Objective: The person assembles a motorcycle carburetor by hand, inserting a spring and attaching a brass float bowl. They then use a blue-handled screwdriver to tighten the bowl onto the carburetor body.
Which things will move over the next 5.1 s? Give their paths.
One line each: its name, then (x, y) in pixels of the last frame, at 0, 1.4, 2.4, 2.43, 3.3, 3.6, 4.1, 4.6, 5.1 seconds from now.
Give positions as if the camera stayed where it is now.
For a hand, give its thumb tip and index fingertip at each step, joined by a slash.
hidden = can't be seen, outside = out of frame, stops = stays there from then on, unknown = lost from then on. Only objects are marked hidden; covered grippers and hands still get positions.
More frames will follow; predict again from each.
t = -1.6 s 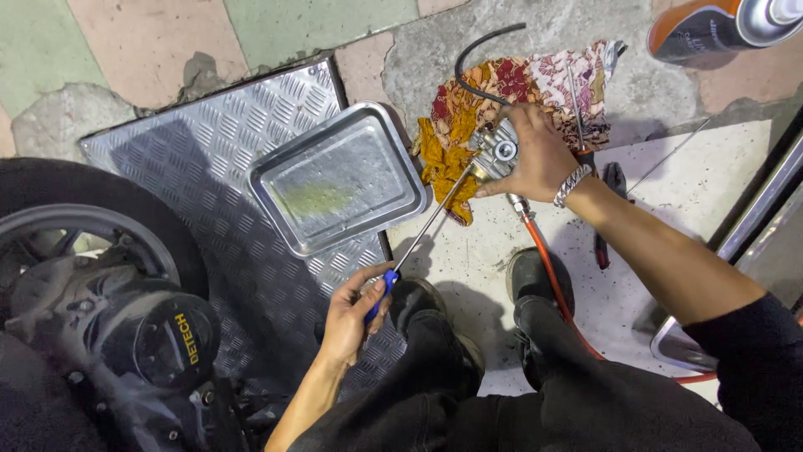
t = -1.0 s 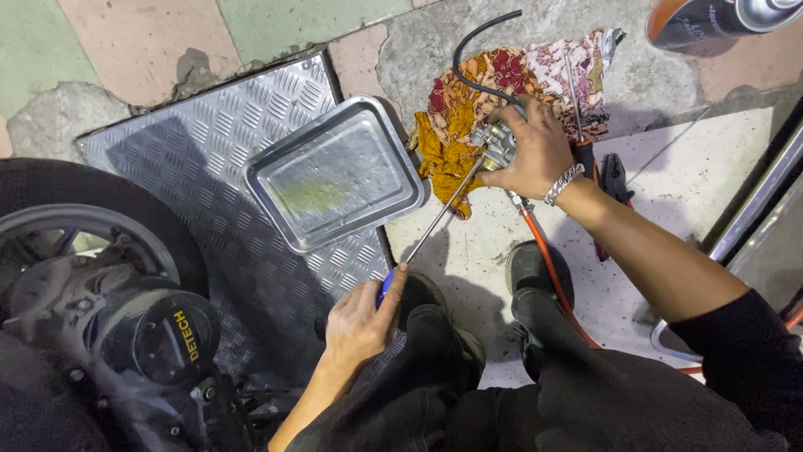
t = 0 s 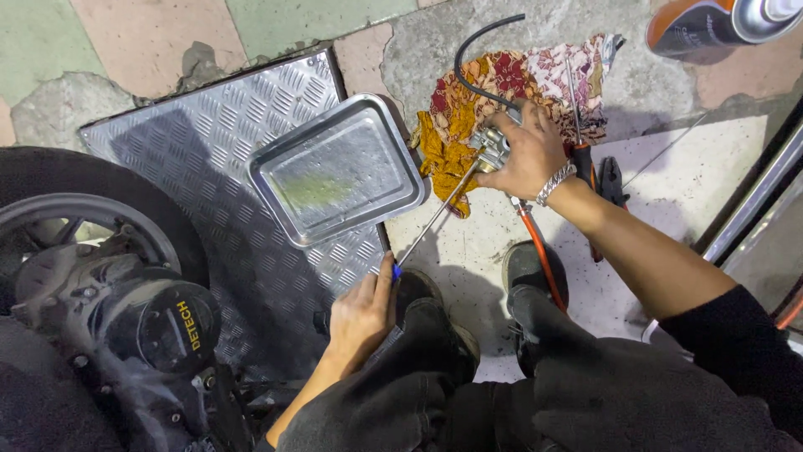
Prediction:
metal carburetor with black hose: (493, 147) (488, 150) (487, 126) (488, 126) (478, 139) (478, 130) (525, 112) (573, 138) (553, 119)
blue-handled screwdriver: (415, 242) (405, 225) (414, 250) (415, 250) (417, 243) (409, 236) (406, 229) (457, 119) (466, 122)
left hand: (393, 279)/(392, 251) (394, 262)/(398, 238) (403, 277)/(410, 256) (404, 277)/(410, 257) (401, 258)/(414, 253) (398, 252)/(409, 250) (400, 275)/(402, 256) (456, 163)/(448, 145) (459, 172)/(444, 144)
right hand: (458, 175)/(489, 128) (467, 172)/(478, 123) (462, 155)/(480, 110) (462, 155)/(480, 110) (455, 157)/(469, 112) (460, 161)/(474, 110) (497, 133)/(519, 77) (623, 123)/(583, 104) (591, 95)/(570, 89)

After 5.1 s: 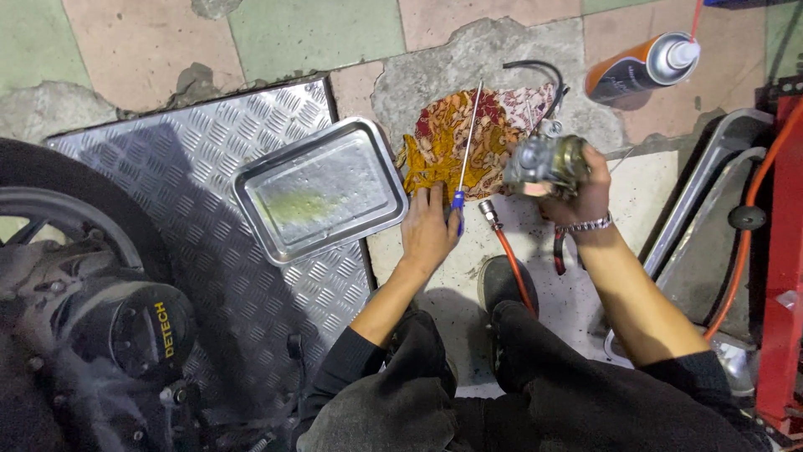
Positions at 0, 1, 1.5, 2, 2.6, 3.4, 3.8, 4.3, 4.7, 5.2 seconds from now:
metal carburetor with black hose: (548, 164) (505, 155) stops
blue-handled screwdriver: (464, 166) (471, 186) (484, 179) (467, 229) (475, 261) (490, 259) (478, 284) (483, 289) (478, 284) (508, 303)
black and orange screwdriver: (549, 193) (549, 193) (549, 180) (637, 187) (626, 175) (483, 254) (472, 262) (465, 277) (461, 277) (487, 314)
red and black pliers: (565, 249) (565, 249) (565, 249) (565, 249) (565, 249) (565, 249) (580, 223) (477, 273) (467, 277) (494, 294)
orange air hose: (517, 274) (517, 274) (517, 274) (517, 274) (517, 274) (517, 274) (517, 274) (517, 274) (526, 270) (539, 305)
left hand: (456, 212)/(442, 185) (463, 188)/(433, 126) (488, 208)/(473, 193) (473, 275)/(457, 252) (484, 308)/(474, 281) (515, 246)/(512, 249) (478, 237)/(478, 259) (489, 254)/(481, 258) (488, 258)/(485, 257) (513, 278)/(527, 283)
right hand: (585, 144)/(564, 139) (535, 131)/(569, 86) (543, 204)/(562, 185) (604, 201)/(626, 200) (615, 196)/(619, 200) (490, 291)/(501, 257) (555, 250)/(606, 219) (508, 277)/(510, 251) (527, 271)/(528, 260) (766, 218)/outside

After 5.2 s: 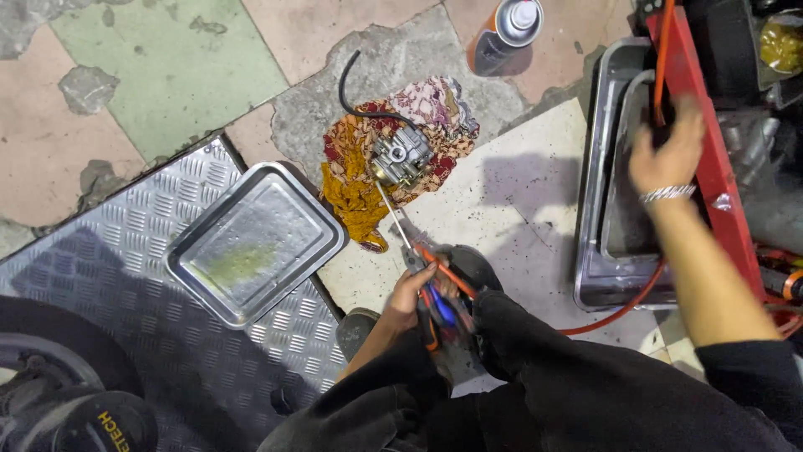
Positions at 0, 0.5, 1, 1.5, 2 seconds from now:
blue-handled screwdriver: (432, 291) (378, 317) (390, 298) (384, 307) (372, 305)
black and orange screwdriver: (422, 308) (364, 324) (393, 328) (386, 337) (375, 335)
red and black pliers: (430, 286) (371, 316) (389, 311) (370, 347) (348, 344)
orange air hose: (462, 284) (569, 321) (528, 168) (490, 228) (496, 275)
left hand: (435, 265)/(451, 266) (356, 287)/(374, 279) (365, 262)/(389, 274) (363, 278)/(380, 274) (353, 278)/(371, 275)

